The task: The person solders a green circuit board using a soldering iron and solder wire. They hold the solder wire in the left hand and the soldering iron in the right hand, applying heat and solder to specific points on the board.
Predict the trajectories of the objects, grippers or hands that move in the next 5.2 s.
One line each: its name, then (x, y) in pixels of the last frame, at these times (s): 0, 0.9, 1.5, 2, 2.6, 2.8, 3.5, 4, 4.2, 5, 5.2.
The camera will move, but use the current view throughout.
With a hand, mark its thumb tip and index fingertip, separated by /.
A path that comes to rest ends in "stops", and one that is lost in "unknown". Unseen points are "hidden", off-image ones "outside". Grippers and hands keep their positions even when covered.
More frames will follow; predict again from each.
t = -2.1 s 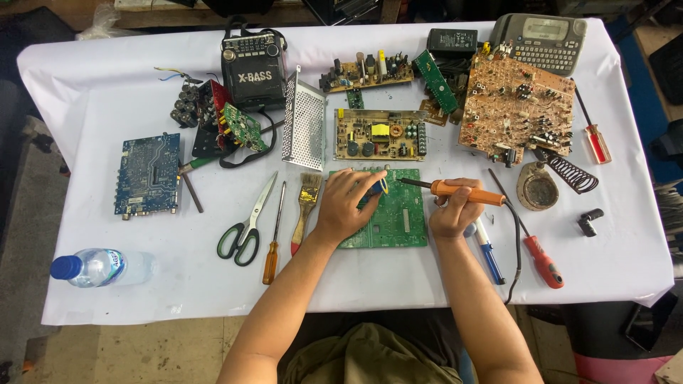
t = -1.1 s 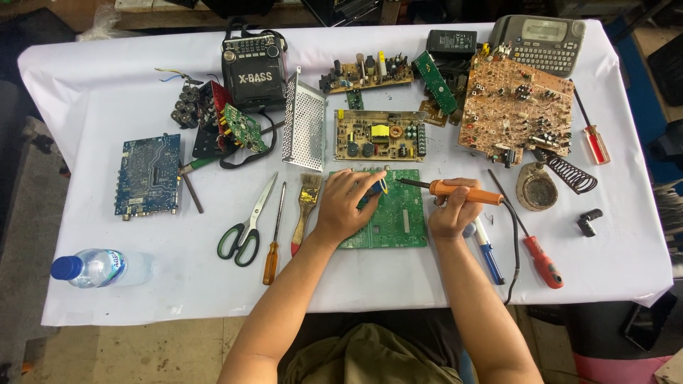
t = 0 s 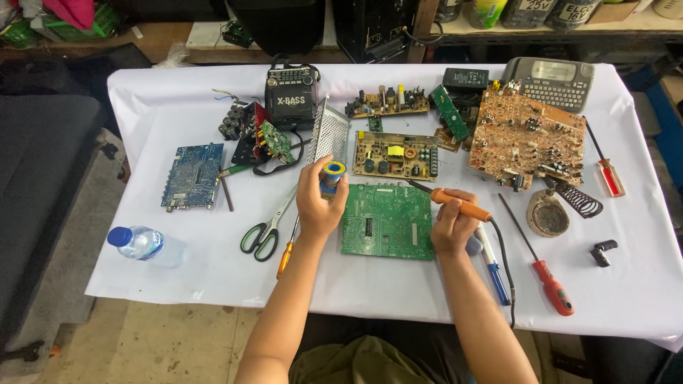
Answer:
orange soldering iron: (450, 201) (438, 200) (416, 207) stops
blue solder wire spool: (332, 177) (331, 225) (321, 233) stops
left hand: (344, 176)/(332, 157) (342, 227)/(325, 201) (330, 236)/(310, 209) stops
right hand: (458, 201)/(444, 193) (462, 199)/(431, 196) (434, 205)/(410, 202) (437, 205)/(411, 204) (431, 204)/(406, 202) (432, 204)/(407, 202) (430, 206)/(405, 204) (434, 207)/(408, 204) (432, 206)/(408, 204) stops

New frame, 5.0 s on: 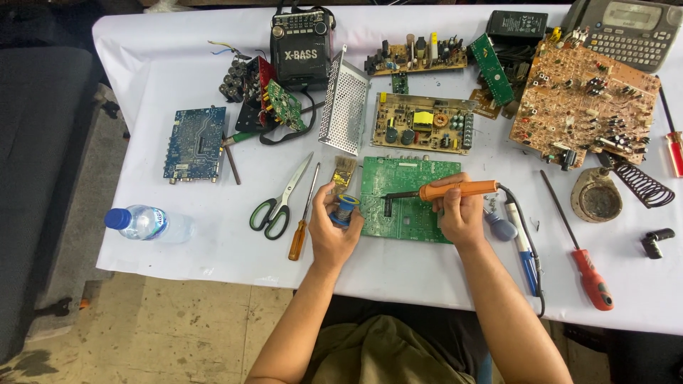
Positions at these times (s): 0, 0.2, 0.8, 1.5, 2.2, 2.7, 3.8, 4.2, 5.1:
orange soldering iron: (441, 191) (440, 191) (439, 192) (440, 193) (434, 195) (427, 199) stops
left hand: (354, 212)/(333, 185) (354, 212)/(334, 185) (356, 214)/(339, 186) (355, 211)/(350, 190) (350, 215)/(347, 192) stops
right hand: (457, 188)/(433, 186) (454, 188)/(432, 186) (449, 189)/(432, 187) (449, 189)/(433, 187) (445, 195)/(426, 188) (436, 199)/(421, 192) stops

